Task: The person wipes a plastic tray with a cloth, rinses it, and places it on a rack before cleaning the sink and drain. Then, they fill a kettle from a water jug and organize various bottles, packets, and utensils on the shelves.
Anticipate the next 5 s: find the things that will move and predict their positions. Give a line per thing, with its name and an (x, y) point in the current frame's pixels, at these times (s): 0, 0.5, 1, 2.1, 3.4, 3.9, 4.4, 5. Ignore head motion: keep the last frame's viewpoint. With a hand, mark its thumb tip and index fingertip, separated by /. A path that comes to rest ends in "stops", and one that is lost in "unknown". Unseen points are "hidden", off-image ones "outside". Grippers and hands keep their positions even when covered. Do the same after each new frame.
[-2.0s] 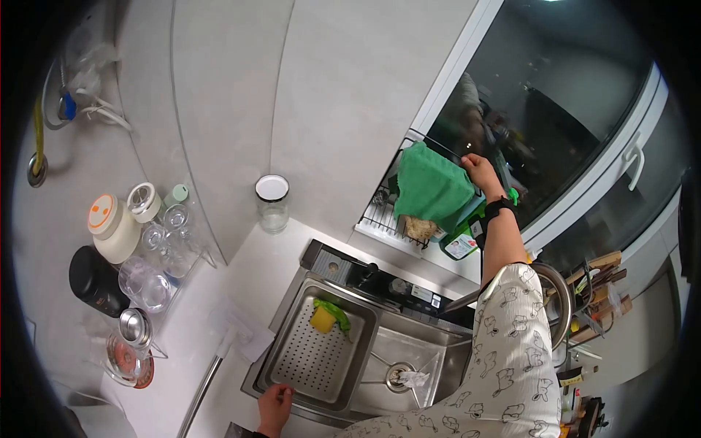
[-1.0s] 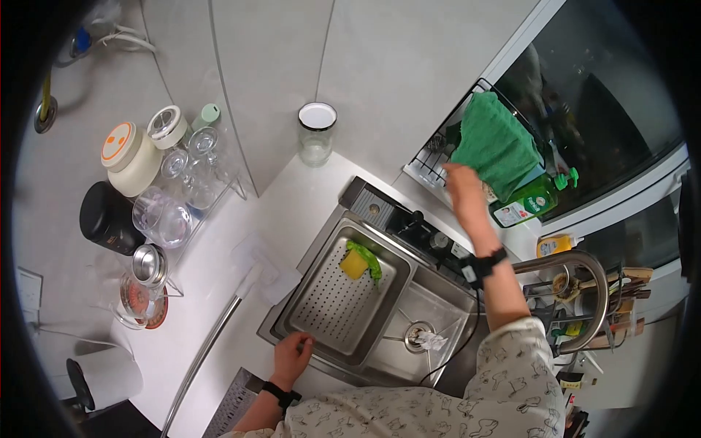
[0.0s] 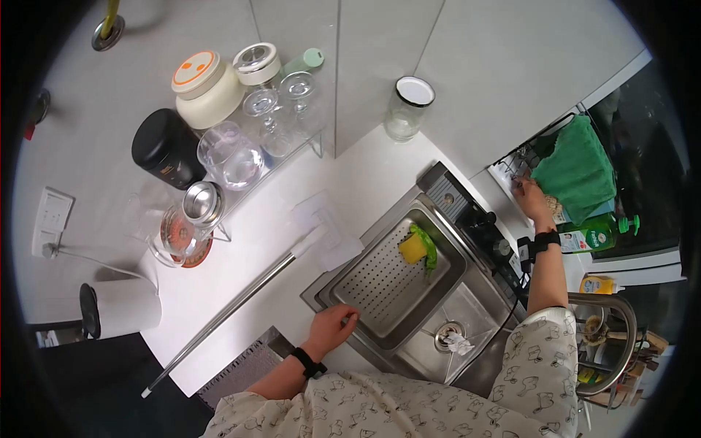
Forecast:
black wire rack with white drip tray: (530, 175) (524, 176) (544, 225) hidden hidden hidden hidden hidden
crumpled white tissue: (458, 344) (458, 344) (458, 344) (480, 356) (466, 373) (461, 389) (386, 360) (405, 370)
left hand: (355, 317)/(355, 314) (352, 318)/(354, 315) (352, 323)/(356, 317) (403, 379)/(403, 368) (459, 372)/(454, 370) (454, 393)/(450, 390) (335, 376)/(334, 369) (323, 355)/(323, 348)
right hand: (516, 190)/(518, 178) (506, 199)/(514, 185) (464, 363)/(470, 354) (476, 352)/(473, 348) (485, 364)/(466, 357) (461, 388)/(452, 380) (392, 364)/(389, 349) (401, 399)/(405, 381)

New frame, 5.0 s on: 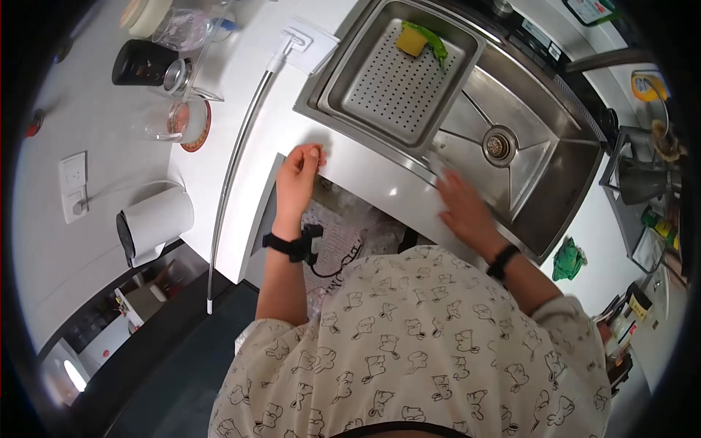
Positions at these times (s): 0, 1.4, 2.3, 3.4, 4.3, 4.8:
crumpled white tissue: (436, 164) (487, 73) (511, 131) hidden (523, 105) (497, 154)
left hand: (316, 150)/(321, 149) (357, 126)/(355, 118) (357, 128)/(356, 119) (356, 132)/(350, 120) (356, 127)/(354, 119) (360, 126)/(358, 119)
right hand: (445, 213)/(441, 182) (484, 89)/(485, 75) (511, 139)/(508, 126) (499, 149)/(494, 144) (534, 128)/(530, 113) (508, 167)/(505, 161)

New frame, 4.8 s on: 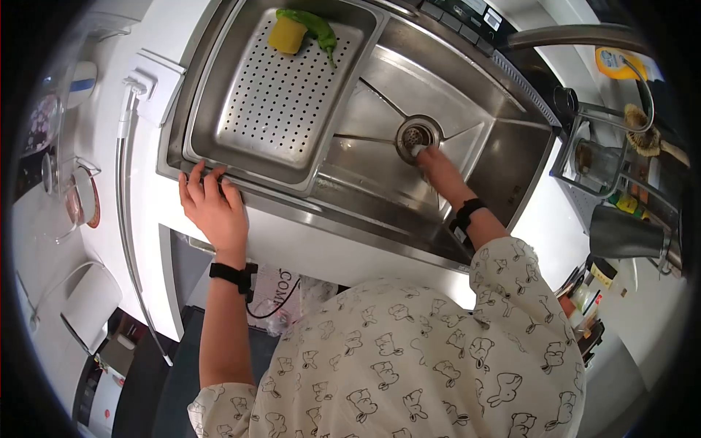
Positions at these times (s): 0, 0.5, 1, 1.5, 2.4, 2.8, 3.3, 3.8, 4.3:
crumpled white tissue: (417, 151) (411, 205) (371, 136) (398, 172) (420, 127) (428, 134) (427, 142) (415, 159) (429, 163)
round metal drain strainer: (416, 138) (416, 138) (416, 138) (416, 138) (416, 138) (416, 138) (416, 138) (414, 139) (413, 153)
left hand: (224, 181)/(221, 170) (222, 181)/(220, 171) (222, 183)/(219, 173) (222, 184)/(218, 175) (224, 320)/(226, 309) (247, 310)/(248, 301) (265, 303)/(267, 295) (277, 307)/(276, 299) (279, 321)/(276, 312)
right hand: (432, 165)/(428, 158) (415, 204)/(418, 203) (386, 150)/(370, 134) (410, 181)/(401, 170) (408, 128)/(420, 129) (408, 139)/(418, 133) (416, 146)/(419, 137) (415, 167)/(411, 151) (430, 168)/(423, 153)

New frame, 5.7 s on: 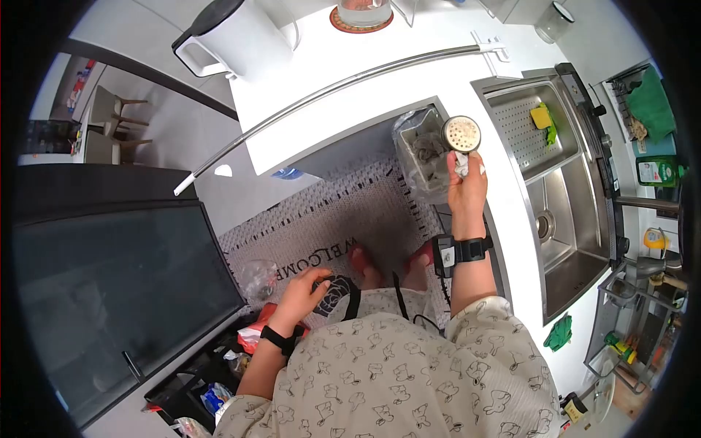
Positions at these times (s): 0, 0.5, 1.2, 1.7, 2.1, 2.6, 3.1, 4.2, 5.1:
crumpled white tissue: (461, 165) (454, 164) (556, 242) (559, 211) (495, 153) (424, 124) hidden hidden hidden
round metal drain strainer: (461, 134) (455, 137) (549, 231) (544, 225) (544, 225) hidden hidden hidden hidden
small flat mop with metal pole: (340, 84) (340, 84) (340, 84) (340, 84) (340, 84) (340, 84) (340, 84) (340, 84) (365, 120)
white electric kettle with black lid: (239, 38) (239, 38) (239, 38) (239, 38) (239, 38) (239, 38) (239, 38) (238, 34) (232, 26)
left hand: (328, 286)/(327, 276) (334, 285)/(332, 274) (374, 263)/(372, 252) (397, 253)/(392, 242) (360, 280)/(354, 270) (272, 325)/(269, 318) (212, 338)/(209, 333) (173, 165)/(177, 154) (227, 212)/(225, 212)
right hand: (469, 155)/(461, 148) (470, 150)/(463, 144) (549, 239)/(552, 237) (551, 215)/(555, 206) (490, 159)/(500, 150) (429, 147)/(426, 127) (353, 104)/(354, 84) (230, 29)/(239, 43) (336, 99)/(349, 92)

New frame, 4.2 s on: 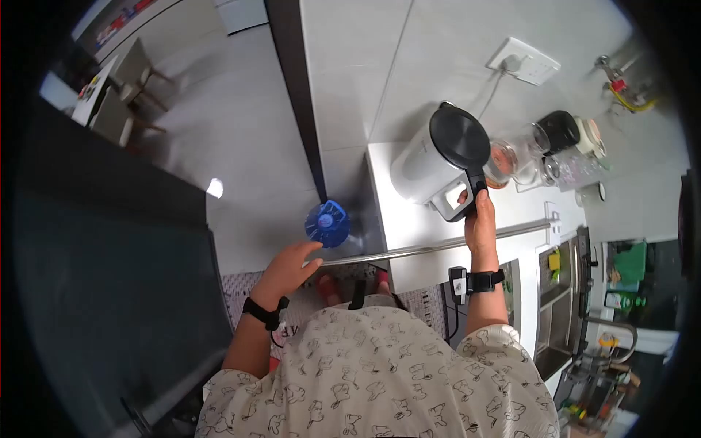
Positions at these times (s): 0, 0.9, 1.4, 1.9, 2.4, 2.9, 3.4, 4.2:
small flat mop with metal pole: (438, 247) (493, 279) (507, 281) (415, 298) stops
left hand: (319, 263)/(316, 246) (362, 322)/(349, 316) (400, 303)/(391, 291) (289, 291)/(289, 284) (257, 259)/(257, 258) (262, 278)/(262, 277) (259, 276)/(260, 274) (259, 272)/(260, 269)
right hand: (485, 191)/(464, 193) (488, 264)/(490, 257) (466, 290)/(476, 276) (481, 191)/(501, 183) (318, 225)/(328, 229) (325, 227)/(335, 216) (325, 226)/(333, 217) (326, 222)/(329, 214)

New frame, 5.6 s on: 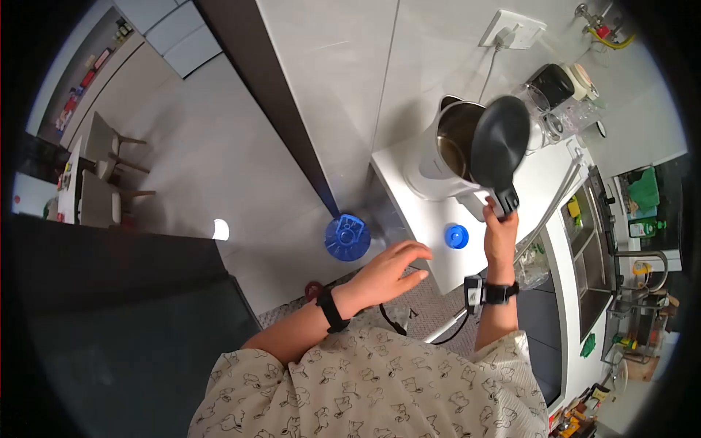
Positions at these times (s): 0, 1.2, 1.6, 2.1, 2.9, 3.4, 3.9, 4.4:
white electric kettle with black lid: (460, 151) (264, 289) (288, 278) (297, 277) (301, 264) (289, 282) (279, 292) (273, 295)
large blue water jug: (347, 238) (347, 238) (346, 240) (346, 239) (332, 239) (312, 258) (293, 270) (287, 277)
left hand: (423, 276)/(429, 257) (282, 317)/(276, 311) (301, 306)/(297, 298) (314, 306)/(310, 297) (323, 289)/(318, 283) (311, 306)/(305, 299) (297, 312)/(293, 307) (290, 313)/(282, 305)
right hand: (486, 206)/(493, 195) (367, 231)/(368, 215) (354, 225)/(360, 226) (367, 235)/(368, 235) (342, 249)/(344, 245) (312, 269)/(315, 266) (289, 283)/(289, 282) (273, 286)/(279, 287)

